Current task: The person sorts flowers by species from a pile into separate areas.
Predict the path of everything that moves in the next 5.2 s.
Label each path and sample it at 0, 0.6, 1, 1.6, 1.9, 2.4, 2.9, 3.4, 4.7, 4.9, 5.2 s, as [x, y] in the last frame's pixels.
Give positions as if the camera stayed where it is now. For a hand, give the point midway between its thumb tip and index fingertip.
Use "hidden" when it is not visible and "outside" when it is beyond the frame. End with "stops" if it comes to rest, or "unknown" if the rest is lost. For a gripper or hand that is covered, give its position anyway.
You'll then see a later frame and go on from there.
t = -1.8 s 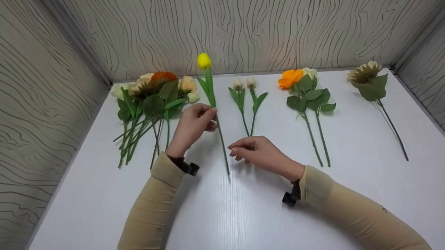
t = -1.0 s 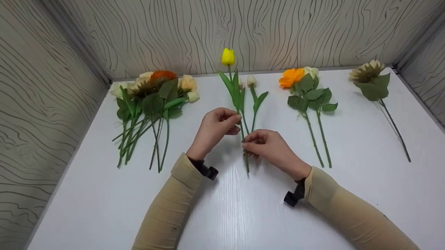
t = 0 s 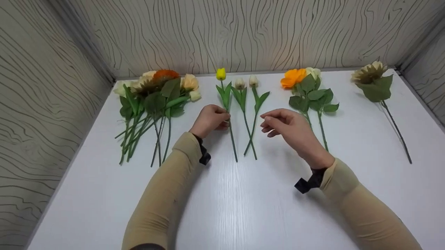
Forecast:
cream sunflower: [153, 117] [153, 117] [153, 117] [153, 117] [153, 117] [153, 119] [150, 114] [189, 106] [264, 101] [289, 93] [347, 92]
left hand: [236, 122] [240, 123] [238, 123] [179, 121] [158, 133] [164, 136] [159, 131] [199, 126] [270, 150] [283, 154] [308, 173]
right hand: [268, 125] [269, 125] [270, 124] [256, 138] [237, 146] [217, 151] [228, 142] [234, 123] [269, 103] [292, 95] [346, 96]

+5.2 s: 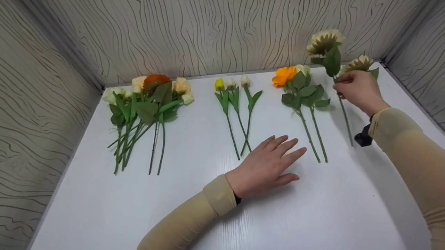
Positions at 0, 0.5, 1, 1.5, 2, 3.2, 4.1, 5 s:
cream sunflower: [337, 87] [354, 101] [357, 104] stops
orange sunflower: [158, 122] [158, 122] [158, 122] [158, 122] [158, 122] [158, 122] [208, 96] [242, 99]
left hand: [306, 169] [314, 174] [311, 171] unknown
right hand: [336, 90] [360, 104] [364, 108] [362, 103] [333, 91] [201, 163] [221, 119] [246, 109]

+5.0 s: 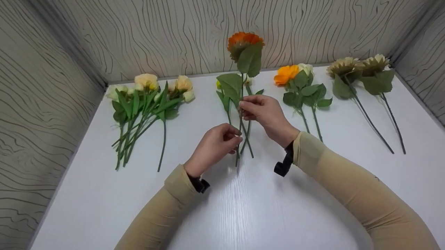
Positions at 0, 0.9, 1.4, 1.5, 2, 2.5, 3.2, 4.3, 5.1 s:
orange sunflower: [242, 97] [390, 84] [382, 98] stops
white tulip: [157, 114] [157, 114] [157, 114] [157, 114] [157, 114] [157, 114] [157, 114] [157, 113] [221, 104]
left hand: [247, 143] [329, 181] unknown
right hand: [246, 108] [389, 88] [384, 107] [385, 109] [392, 103] [343, 93] [242, 141] [205, 160] [234, 121]

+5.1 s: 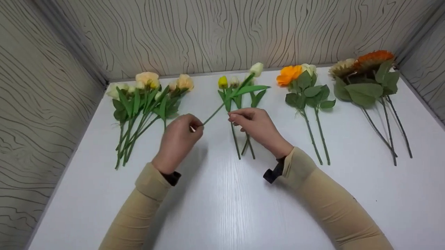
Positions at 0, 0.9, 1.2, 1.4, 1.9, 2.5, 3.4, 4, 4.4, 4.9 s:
white tulip: [222, 105] [243, 104] [250, 100] [252, 106] stops
pale pink tulip: hidden hidden hidden hidden hidden hidden hidden [143, 119] [144, 115] [180, 111]
left hand: [206, 134] [240, 149] [247, 151] [249, 149] unknown
right hand: [236, 122] [247, 114] [253, 110] [256, 111] [259, 116] [263, 111] [221, 142] [202, 157] [211, 151] [233, 129]

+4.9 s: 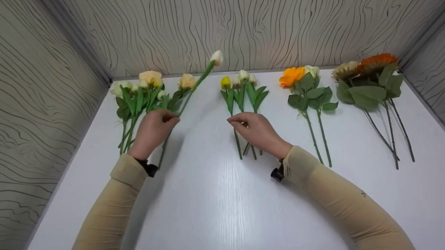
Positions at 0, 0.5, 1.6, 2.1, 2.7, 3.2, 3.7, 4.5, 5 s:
pale pink tulip: [182, 110] [255, 105] [253, 113] [253, 113] [220, 116] [229, 118] stops
left hand: [185, 125] [248, 136] [257, 143] [256, 143] [229, 130] [237, 132] [228, 133] [169, 152] [168, 154]
right hand: [235, 129] [260, 110] [258, 116] [257, 116] [262, 110] [262, 111] [259, 114] [212, 152] [216, 150]

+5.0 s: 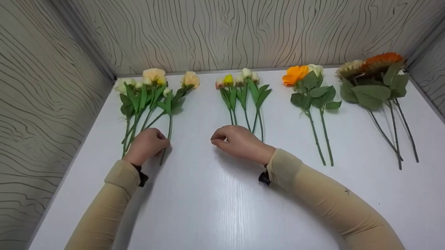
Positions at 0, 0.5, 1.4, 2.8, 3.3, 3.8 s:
white tulip with long leaves: [171, 117] [203, 104] [257, 100] [244, 111] stops
left hand: [171, 150] [200, 137] [255, 141] [232, 127] [202, 127] [150, 127]
right hand: [218, 148] [241, 125] [262, 107] [252, 109] [246, 119] [207, 153]

